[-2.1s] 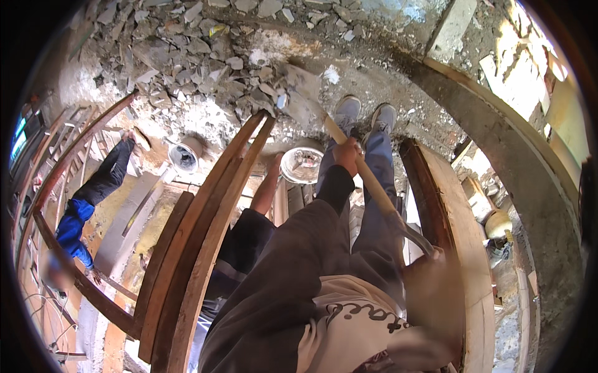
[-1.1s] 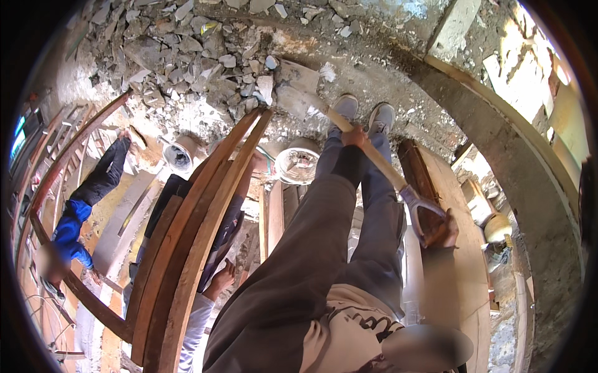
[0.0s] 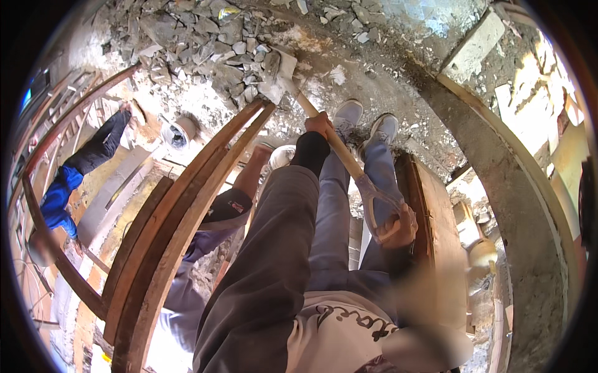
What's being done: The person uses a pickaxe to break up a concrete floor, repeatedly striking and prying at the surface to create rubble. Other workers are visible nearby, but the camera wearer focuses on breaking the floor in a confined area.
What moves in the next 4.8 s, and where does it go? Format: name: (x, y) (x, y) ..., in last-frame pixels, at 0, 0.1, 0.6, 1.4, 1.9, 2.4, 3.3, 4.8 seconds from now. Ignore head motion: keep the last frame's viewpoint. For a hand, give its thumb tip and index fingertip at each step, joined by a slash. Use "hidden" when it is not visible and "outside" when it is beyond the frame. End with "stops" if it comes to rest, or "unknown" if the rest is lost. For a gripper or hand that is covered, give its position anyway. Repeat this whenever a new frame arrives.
wooden-handled shovel with D-grip: (313, 112) (315, 113) (314, 109) (206, 91) (335, 132) (304, 95) (288, 95) (302, 84)
left hand: (326, 113)/(328, 118) (327, 112)/(329, 117) (326, 111)/(327, 115) (225, 88)/(228, 90) (359, 142)/(358, 145) (310, 88)/(309, 91) (311, 103)/(308, 107) (321, 84)/(320, 90)
right hand: (407, 210)/(398, 217) (410, 204)/(401, 213) (412, 186)/(403, 196) (369, 186)/(355, 182) (440, 254)/(426, 259) (392, 170)/(383, 179) (374, 167)/(358, 172) (430, 171)/(423, 175)

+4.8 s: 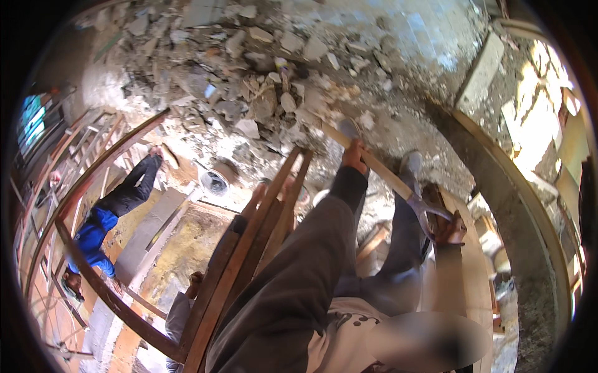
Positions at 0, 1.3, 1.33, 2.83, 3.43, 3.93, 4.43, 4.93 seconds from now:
wooden-handled shovel with D-grip: (346, 142) (393, 168) (392, 165) (310, 157) (335, 132) (334, 134) (328, 122) (325, 132)
left hand: (360, 139)/(359, 143) (405, 169)/(405, 171) (404, 166)/(403, 167) (324, 155)/(325, 156) (351, 133)/(352, 141) (347, 136)/(346, 141) (339, 123)/(337, 128) (339, 133)/(337, 139)
right hand: (454, 208)/(449, 211) (467, 267)/(458, 260) (466, 262)/(457, 253) (420, 248)/(420, 247) (416, 210)/(408, 212) (410, 195)/(397, 202) (403, 179)/(394, 187) (400, 200)/(391, 209)

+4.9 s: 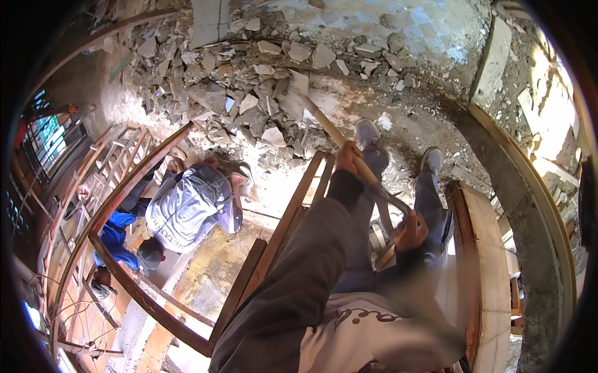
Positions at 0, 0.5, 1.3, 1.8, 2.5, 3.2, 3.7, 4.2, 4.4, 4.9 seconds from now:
wooden-handled shovel with D-grip: (340, 141) (324, 153) (400, 212) (336, 144) (306, 179) (348, 173) (562, 132) (533, 88) (527, 76) (542, 89)
left hand: (355, 140)/(354, 146) (347, 154)/(346, 158) (423, 207)/(422, 212) (367, 127)/(368, 134) (351, 155)/(353, 152) (395, 128)/(402, 126) (320, 197)/(319, 191) (309, 209)/(311, 210) (298, 208)/(302, 206) (314, 201)/(317, 197)
right hand: (414, 205)/(406, 214) (439, 226)/(429, 233) (477, 329)/(459, 327) (444, 284)/(429, 287) (441, 279)/(422, 290) outside/(461, 345) unknown

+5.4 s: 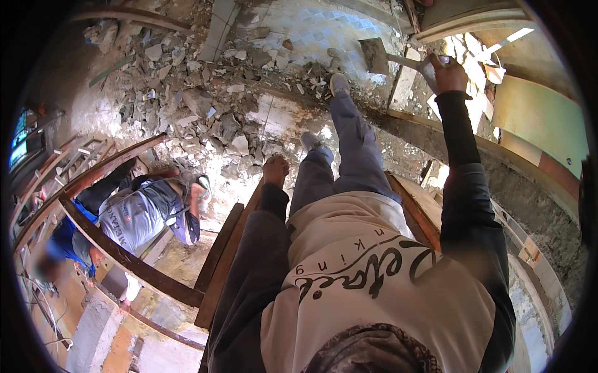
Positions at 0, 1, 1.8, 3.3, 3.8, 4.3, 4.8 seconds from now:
right hand: (430, 61)/(436, 57) (419, 59)/(430, 62) (417, 65)/(428, 70) (424, 61)/(429, 56) (432, 77)/(434, 65) (430, 69)/(439, 70) (418, 53)/(434, 61)

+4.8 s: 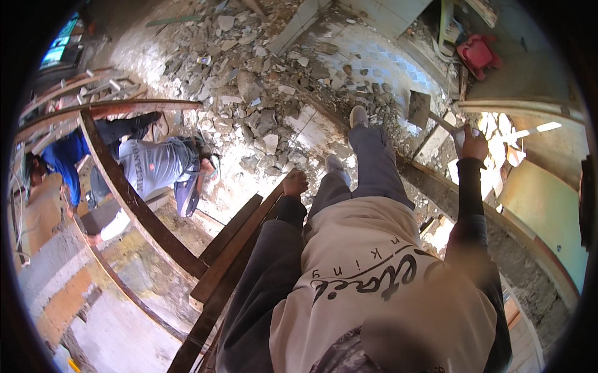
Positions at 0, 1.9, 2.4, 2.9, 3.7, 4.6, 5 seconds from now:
wooden-handled shovel with D-grip: (442, 123) (365, 181) (358, 176) (340, 168) (318, 156) (327, 163) (267, 112)
left hand: (307, 174)/(306, 174) (373, 189)/(372, 191) (367, 184)/(365, 187) (346, 173)/(345, 176) (313, 153)/(314, 154) (324, 158)/(323, 160) (259, 113)/(258, 117)
right hand: (464, 123)/(473, 132) (423, 234)/(422, 232) (412, 233)/(411, 231) (390, 220)/(396, 214) (373, 178)/(369, 184) (390, 186)/(386, 193) (345, 148)/(339, 155)

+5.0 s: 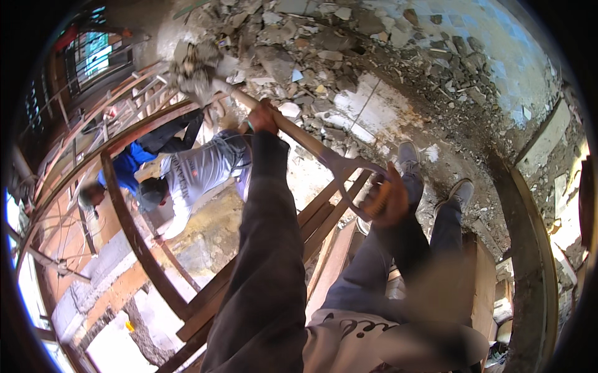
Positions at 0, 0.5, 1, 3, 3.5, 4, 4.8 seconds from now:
wooden-handled shovel with D-grip: (271, 115) (401, 180) (418, 176) (300, 127) (426, 165) (397, 120) (418, 171)
left hand: (278, 106)/(280, 111) (417, 185)/(417, 191) (433, 177)/(433, 182) (310, 123)/(313, 123) (432, 172)/(431, 175) (390, 110)/(388, 112) (429, 172)/(429, 177)
right hand: (396, 166)/(383, 181) (490, 279)/(479, 276) (500, 285)/(486, 282) (386, 221)/(391, 213) (463, 270)/(460, 268) (462, 174)/(455, 183) (481, 263)/(476, 260)

